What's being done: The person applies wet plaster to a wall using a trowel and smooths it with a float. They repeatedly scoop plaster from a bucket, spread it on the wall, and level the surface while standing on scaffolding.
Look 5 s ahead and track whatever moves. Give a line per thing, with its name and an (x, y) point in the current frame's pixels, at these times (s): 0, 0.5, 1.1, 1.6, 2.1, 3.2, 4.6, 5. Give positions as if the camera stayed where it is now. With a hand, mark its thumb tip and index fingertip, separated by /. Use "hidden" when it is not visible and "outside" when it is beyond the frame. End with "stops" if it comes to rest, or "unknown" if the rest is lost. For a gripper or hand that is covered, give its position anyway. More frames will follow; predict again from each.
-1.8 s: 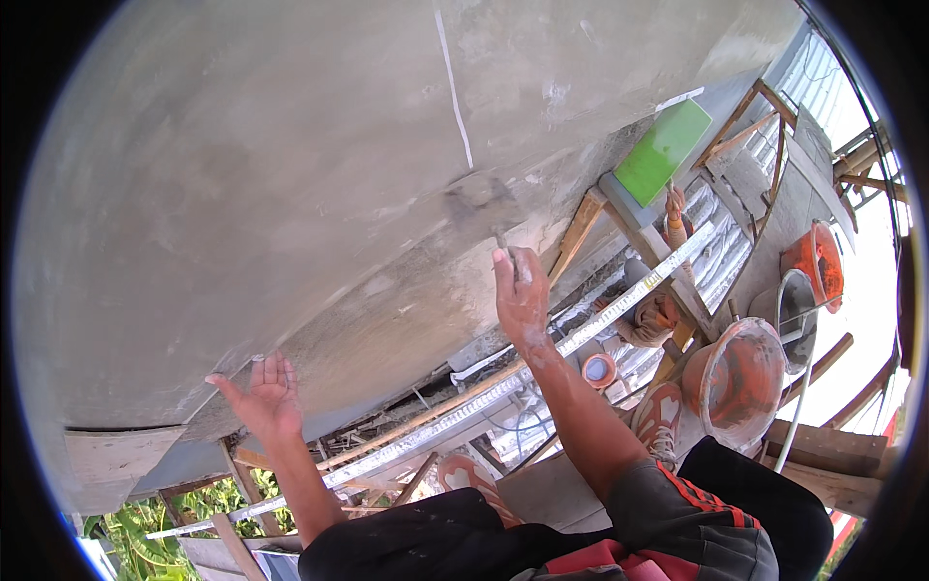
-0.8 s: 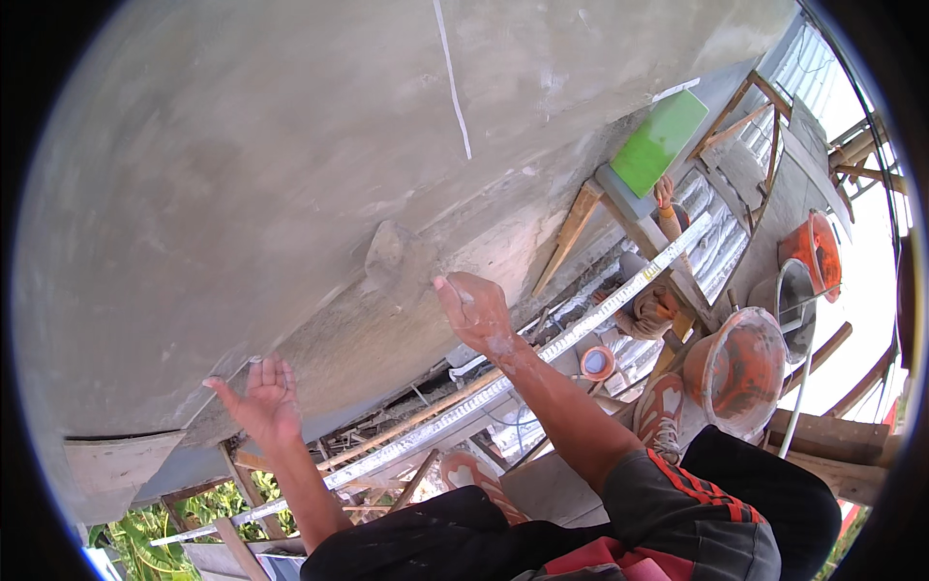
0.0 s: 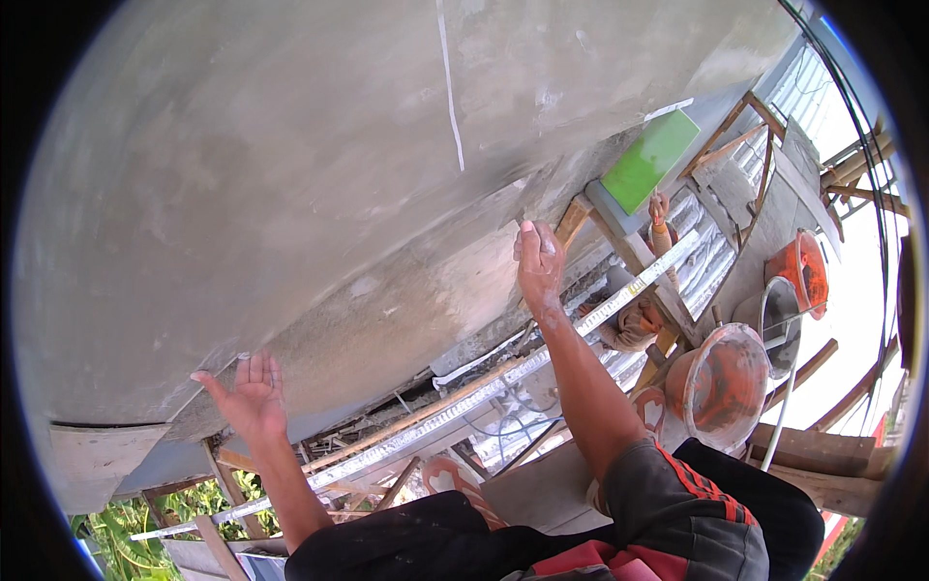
metal trowel with wooden handle: (528, 200) (513, 226) (502, 220) (410, 266) (351, 331) (470, 294) (376, 352) (349, 319)
left hand: (194, 373)/(248, 357) (191, 374)/(245, 359) (193, 377)/(248, 359) (198, 375)/(254, 356) (199, 377)/(254, 353) (202, 375)/(259, 354) (204, 372)/(261, 345) (204, 370)/(266, 340)
right hand: (526, 223)/(520, 243) (513, 253)/(510, 276) (494, 247)/(493, 275) (434, 297)/(449, 316) (387, 336)/(410, 347) (463, 325)/(464, 351) (405, 377)/(416, 372) (379, 368)/(387, 348)

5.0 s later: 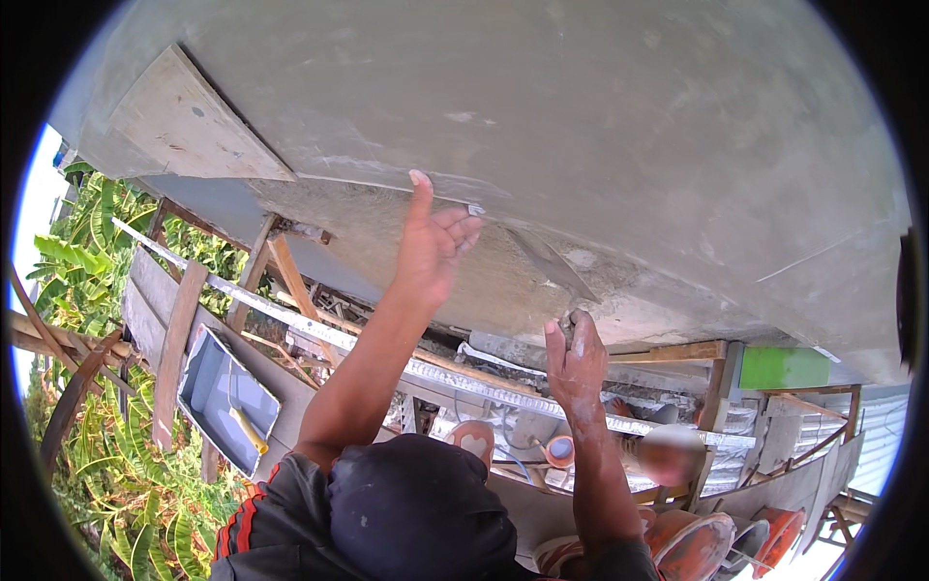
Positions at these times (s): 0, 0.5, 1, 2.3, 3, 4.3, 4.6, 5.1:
metal trowel with wooden handle: (560, 272) (638, 279) (534, 242) (597, 239) (569, 248) (625, 343) (658, 419) (642, 482)
left hand: (408, 176)/(463, 209) (407, 178)/(466, 209) (411, 177)/(467, 210) (420, 173)/(459, 193) (410, 179)/(461, 210) (385, 171)/(421, 207) (391, 168)/(430, 202) (387, 168)/(421, 199)
right hand: (546, 328)/(563, 319) (587, 324)/(588, 322) (542, 301)/(551, 297) (567, 299)/(575, 298) (550, 301)/(558, 299) (625, 393)/(633, 388) (672, 476)/(680, 455) (654, 532)/(663, 508)

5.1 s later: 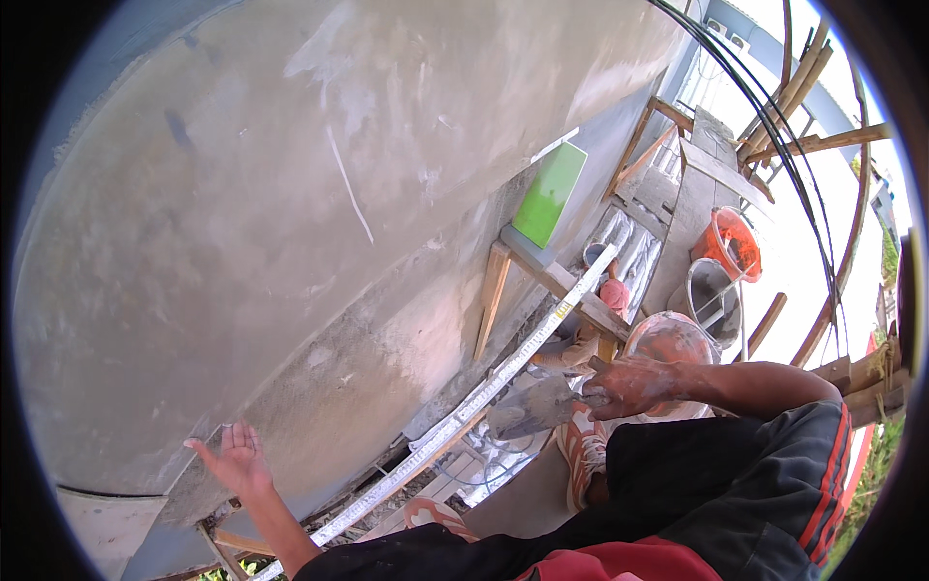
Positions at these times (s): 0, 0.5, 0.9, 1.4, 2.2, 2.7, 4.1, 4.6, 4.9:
metal trowel with wooden handle: (537, 405) (538, 418) (587, 357) (670, 320) (668, 327) (667, 332) (643, 328) stops
left hand: (186, 444)/(228, 429) (187, 442)/(230, 428) (186, 435)/(230, 424) (189, 434)/(235, 417) (196, 430)/(230, 406) (191, 440)/(234, 415) (186, 444)/(231, 433) stops
right hand: (595, 415)/(583, 392) (594, 422)/(584, 400) (628, 373)/(617, 355) (688, 345)/(679, 341) (624, 321)/(623, 316) (652, 293)/(651, 286) (588, 405)/(587, 394) stops

